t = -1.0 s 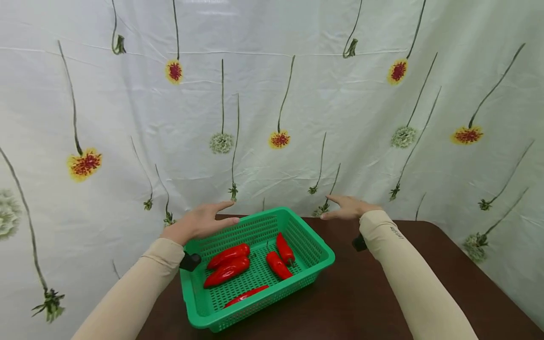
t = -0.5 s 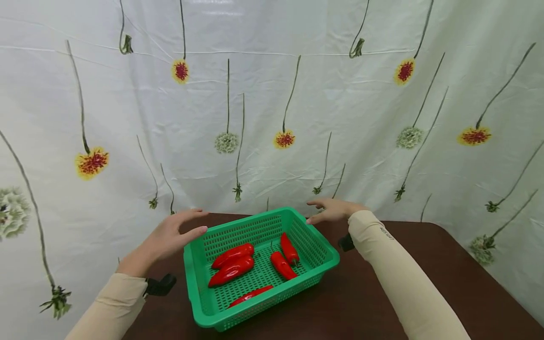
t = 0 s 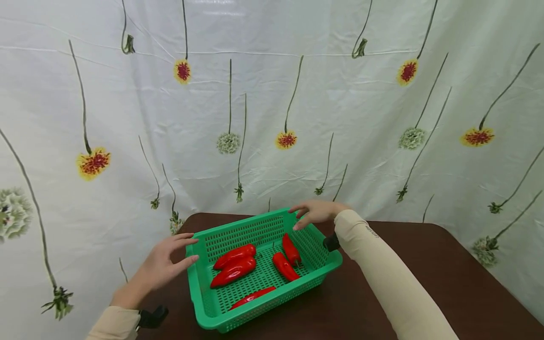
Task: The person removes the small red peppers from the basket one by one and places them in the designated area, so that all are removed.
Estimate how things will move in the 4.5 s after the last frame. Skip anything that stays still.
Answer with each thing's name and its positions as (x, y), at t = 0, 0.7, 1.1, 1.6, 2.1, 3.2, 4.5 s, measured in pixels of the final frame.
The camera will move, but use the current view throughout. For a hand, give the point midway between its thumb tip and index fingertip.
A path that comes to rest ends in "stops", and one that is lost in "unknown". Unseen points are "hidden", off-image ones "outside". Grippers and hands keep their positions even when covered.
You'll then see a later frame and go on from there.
small red pepper: (235, 272) (235, 272) (235, 272) (235, 272) (235, 272) (235, 272) (243, 281)
left hand: (189, 248) (189, 258) (189, 259) (191, 261) (195, 266) stops
right hand: (280, 219) (272, 229) (266, 234) (258, 241) (251, 253) (243, 267) (247, 270)

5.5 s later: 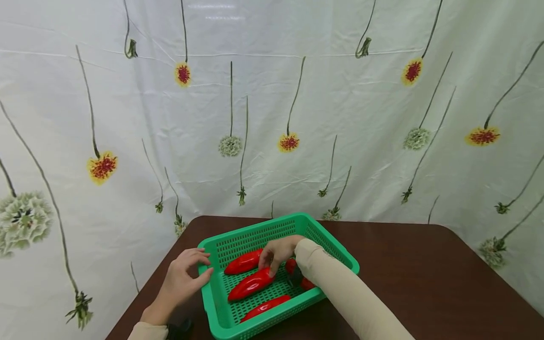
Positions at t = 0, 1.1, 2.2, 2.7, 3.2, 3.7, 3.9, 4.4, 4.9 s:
small red pepper: (252, 284) (251, 275) (255, 249) (263, 236) (277, 227) (295, 217) (305, 213) (330, 212) (354, 221)
right hand: (254, 273) (255, 264) (260, 244) (267, 235) (281, 226) (298, 218) (306, 217) (330, 217) (350, 226)

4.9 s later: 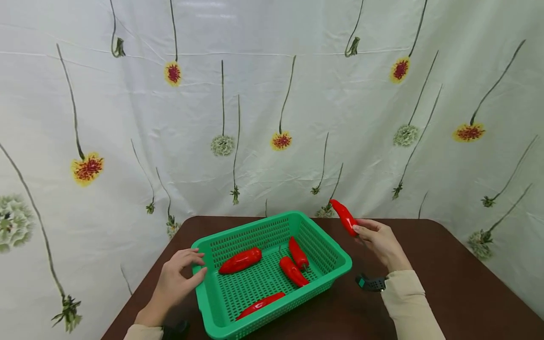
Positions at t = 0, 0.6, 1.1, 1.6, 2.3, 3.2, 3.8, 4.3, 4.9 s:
small red pepper: (345, 217) (351, 224) (360, 236) (363, 241) (362, 244) stops
right hand: (342, 223) (347, 230) (354, 240) (356, 245) (355, 247) (354, 251) (354, 252) (355, 252) (359, 236)

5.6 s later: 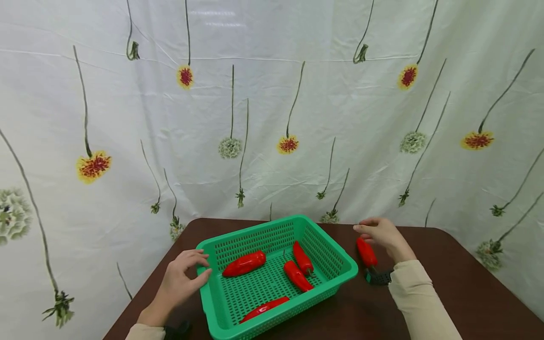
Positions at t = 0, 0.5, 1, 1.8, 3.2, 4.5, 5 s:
right hand: (345, 225) (326, 216) (306, 221) (293, 231) (285, 252) (285, 265) (282, 258)

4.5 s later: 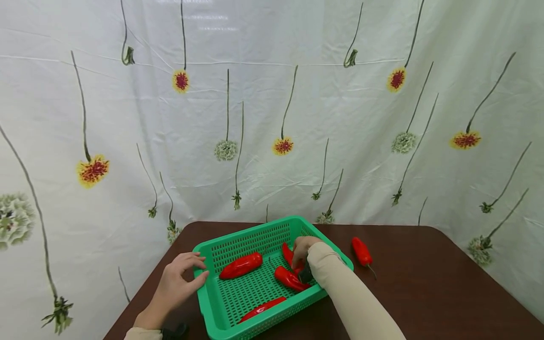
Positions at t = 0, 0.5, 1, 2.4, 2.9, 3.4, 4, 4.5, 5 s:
small red pepper: (292, 258) (289, 257) (283, 258) (277, 235) (283, 226) (288, 221) (304, 219) (322, 214) (341, 218)
right hand: (282, 265) (279, 258) (273, 258) (267, 237) (273, 228) (279, 222) (294, 221) (313, 216) (330, 219)

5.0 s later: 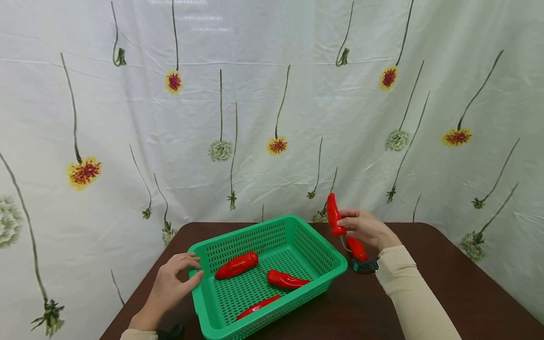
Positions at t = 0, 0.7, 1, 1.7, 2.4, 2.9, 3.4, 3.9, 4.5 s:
small red pepper: (335, 216) (353, 228) (361, 233) (371, 241) (372, 248) (371, 251) (371, 251) (371, 255) (371, 255)
right hand: (325, 218) (344, 228) (352, 234) (362, 242) (362, 251) (360, 253) (359, 253) (362, 249) (353, 230)

